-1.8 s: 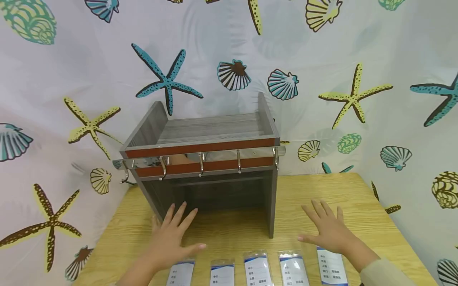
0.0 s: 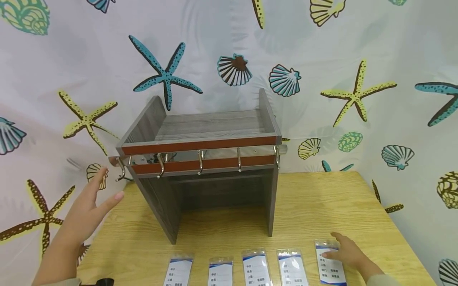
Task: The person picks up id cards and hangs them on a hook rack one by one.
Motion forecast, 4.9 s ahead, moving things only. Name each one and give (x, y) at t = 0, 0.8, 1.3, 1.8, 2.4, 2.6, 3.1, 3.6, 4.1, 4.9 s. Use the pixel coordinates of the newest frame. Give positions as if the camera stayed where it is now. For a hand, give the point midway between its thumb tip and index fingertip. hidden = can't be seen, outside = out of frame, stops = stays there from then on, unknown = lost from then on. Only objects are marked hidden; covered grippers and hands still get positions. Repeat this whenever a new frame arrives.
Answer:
blue and white ID card: (331, 265) (329, 265) (329, 264) (328, 265) (328, 264) (332, 263) (329, 255) (314, 240) (303, 228) (292, 215)
left hand: (113, 173) (118, 147) unknown
right hand: (304, 233) (305, 238) (304, 241) (304, 241) (305, 241) (308, 239) (307, 225) (297, 210) (288, 201) (277, 188)

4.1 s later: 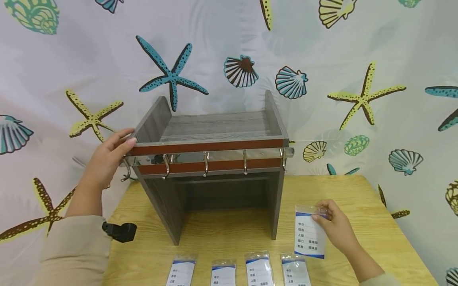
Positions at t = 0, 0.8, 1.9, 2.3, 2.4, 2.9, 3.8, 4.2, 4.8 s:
blue and white ID card: (310, 233) (298, 220) (286, 201) (285, 199) (285, 200) (285, 201) (286, 203) (284, 198) (283, 190)
right hand: (293, 204) (283, 191) (275, 174) (273, 169) (272, 169) (271, 170) (271, 169) stops

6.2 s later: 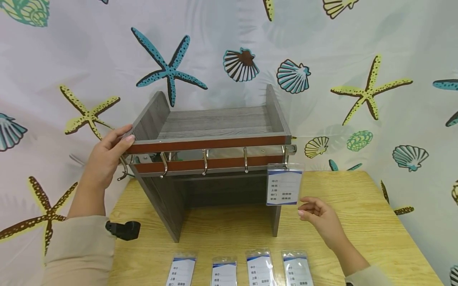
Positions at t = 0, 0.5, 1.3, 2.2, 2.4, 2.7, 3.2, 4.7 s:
blue and white ID card: (298, 270) (298, 270) (298, 270) (297, 269) (297, 269) (297, 269) (297, 268) (293, 259)
right hand: (280, 199) (276, 220) (276, 235) (276, 247) (276, 248) (276, 249) (276, 249) (272, 226)

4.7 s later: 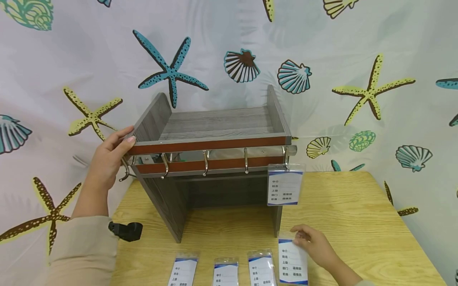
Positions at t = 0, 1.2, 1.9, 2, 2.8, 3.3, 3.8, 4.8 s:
blue and white ID card: (293, 260) (272, 237) (263, 219) (262, 215) (252, 206) (246, 201) (246, 202) (249, 198)
right hand: (273, 226) (258, 207) (252, 189) (251, 187) (240, 175) (236, 171) stops

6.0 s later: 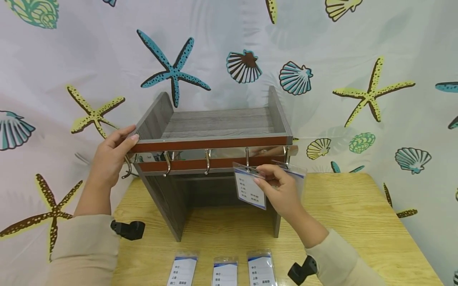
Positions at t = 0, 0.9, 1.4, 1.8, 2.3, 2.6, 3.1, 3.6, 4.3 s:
right hand: (241, 172) (252, 187) (251, 202) (249, 216) (246, 228) (246, 233) (245, 237) (245, 240) (247, 249)

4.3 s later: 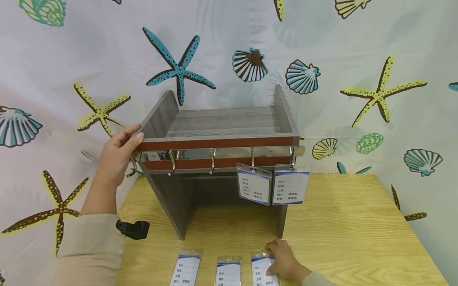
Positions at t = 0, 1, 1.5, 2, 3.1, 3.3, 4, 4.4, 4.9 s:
blue and white ID card: (264, 270) (265, 269) (266, 268) (264, 267) (242, 251) (239, 246) (229, 228) (225, 220) (219, 213)
right hand: (250, 249) (253, 247) (254, 238) (250, 235) (231, 218) (229, 213) (222, 198) (219, 191) (214, 184)

